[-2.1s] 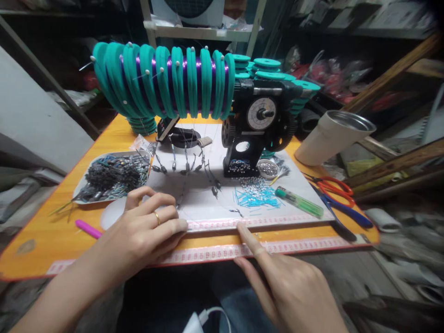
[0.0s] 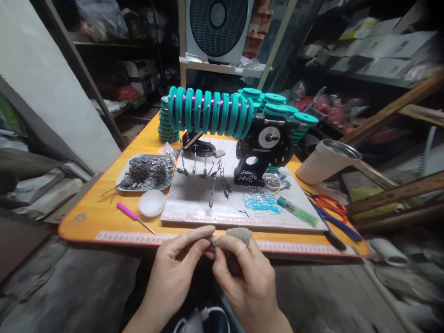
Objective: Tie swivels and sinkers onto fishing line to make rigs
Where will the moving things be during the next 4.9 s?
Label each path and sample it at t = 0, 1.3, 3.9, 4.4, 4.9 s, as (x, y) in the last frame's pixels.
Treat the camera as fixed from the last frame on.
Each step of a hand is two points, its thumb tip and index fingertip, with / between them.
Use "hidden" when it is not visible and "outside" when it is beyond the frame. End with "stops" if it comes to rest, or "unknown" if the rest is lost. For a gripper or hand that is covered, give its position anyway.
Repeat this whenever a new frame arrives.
fishing line with small metal swivel: (214, 242) (200, 240) (221, 249) (225, 250) (229, 250)
left hand: (210, 242)/(213, 230) (196, 243)/(194, 226) (222, 251)/(220, 254) unknown
right hand: (223, 249)/(213, 245) (212, 238)/(200, 241) unknown

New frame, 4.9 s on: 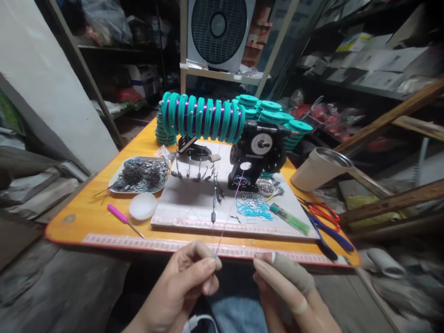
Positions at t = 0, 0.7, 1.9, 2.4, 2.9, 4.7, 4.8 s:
fishing line with small metal swivel: (216, 257) (201, 247) (210, 259) (216, 258) (223, 264) (254, 282) (247, 278)
left hand: (219, 257)/(212, 272) (192, 251)/(202, 251) (199, 260)/(207, 264) (204, 259)/(215, 256) (224, 267)/(220, 285) (230, 284)/(253, 288) (219, 283)/(244, 288)
right hand: (263, 280)/(253, 264) (214, 247)/(200, 253) (227, 289)/(213, 285) (213, 234)/(198, 237) (233, 272)/(222, 271) outside (271, 329)/outside

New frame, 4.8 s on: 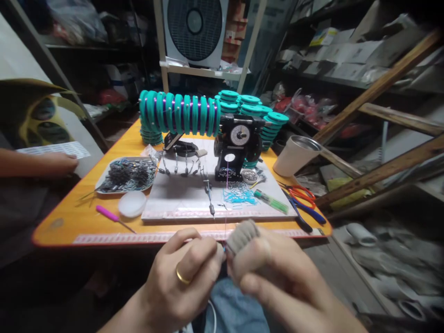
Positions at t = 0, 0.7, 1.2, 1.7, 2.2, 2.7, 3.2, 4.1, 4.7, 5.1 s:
fishing line with small metal swivel: (225, 249) (192, 239) (209, 241) (215, 250) (212, 246) (205, 238) (211, 237) (207, 245) stops
left hand: (204, 260)/(225, 259) (193, 242)/(193, 257) (206, 248)/(204, 263) (213, 249)/(208, 265) (200, 254)/(212, 255) (195, 241)/(204, 241) (200, 252)/(217, 259) (202, 246)/(208, 253) (209, 247)/(201, 260) (198, 253)/(213, 251)
right hand: (237, 277)/(239, 296) (208, 224)/(203, 233) (203, 258)/(204, 260) (240, 268)/(219, 259) (222, 262)/(198, 264) (220, 241)/(199, 230) (213, 214)/(198, 218) (213, 242)/(207, 247) (211, 256)/(210, 263) (210, 226)/(199, 235)

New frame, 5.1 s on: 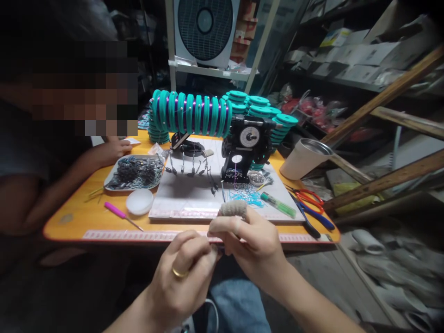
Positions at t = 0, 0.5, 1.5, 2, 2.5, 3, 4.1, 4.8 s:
fishing line with small metal swivel: (219, 248) (217, 251) (221, 251) (217, 247) (222, 249) (212, 245) (211, 247) (202, 242)
left hand: (206, 254)/(222, 253) (219, 248)/(208, 261) (219, 251)/(216, 264) (215, 251)/(208, 266) (209, 256)/(226, 259) (206, 251)/(204, 263) (202, 253)/(213, 252) (194, 246)/(203, 251)
right hand: (220, 228)/(209, 236) (218, 259)/(220, 260) (218, 265)/(220, 261) (226, 253)/(221, 256) (215, 226)/(209, 236) (217, 259)/(215, 251) (214, 236)/(200, 238) (212, 245)/(201, 244)

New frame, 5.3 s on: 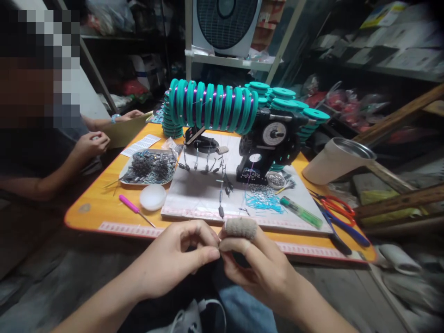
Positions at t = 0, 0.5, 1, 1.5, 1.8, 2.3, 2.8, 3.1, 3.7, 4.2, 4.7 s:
fishing line with small metal swivel: (220, 245) (215, 245) (212, 244) (218, 243) (216, 243) (214, 244) (220, 246) (217, 238) stops
pink-handled needle tool: (137, 210) (131, 206) (161, 272) (151, 239) (147, 225) (142, 208) stops
left hand: (223, 250)/(215, 256) (144, 236)/(152, 218) (183, 254)/(190, 254) (151, 229)/(168, 211) (126, 227)/(151, 218) (156, 232)/(168, 226) (218, 226)/(218, 230) (213, 236)/(208, 222) (208, 243)/(211, 226) (209, 239)/(208, 217) (194, 233)/(197, 233)
right hand: (226, 251)/(219, 251) (226, 247)/(218, 244) (223, 245)/(215, 243) (231, 246)/(222, 245) (228, 245)/(220, 244) (228, 243)/(219, 244) (234, 246)/(228, 248) (227, 239)/(221, 239) stops

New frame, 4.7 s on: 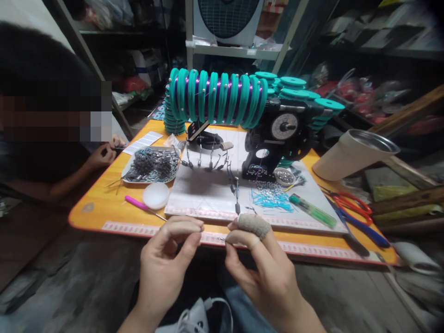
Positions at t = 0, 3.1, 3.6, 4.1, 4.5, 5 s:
fishing line with small metal swivel: (221, 239) (194, 262) (169, 270) (174, 265) (190, 261) (198, 256)
left hand: (199, 234)/(202, 235) (196, 247)/(193, 244) (174, 237)/(167, 238) (150, 238)/(162, 221) (147, 239)/(159, 232) (178, 254)/(185, 245)
right hand: (234, 241)/(226, 241) (206, 260)/(200, 262) (184, 266)/(178, 269) (195, 258)/(181, 266) (207, 259)/(197, 262) (211, 256)/(204, 258)

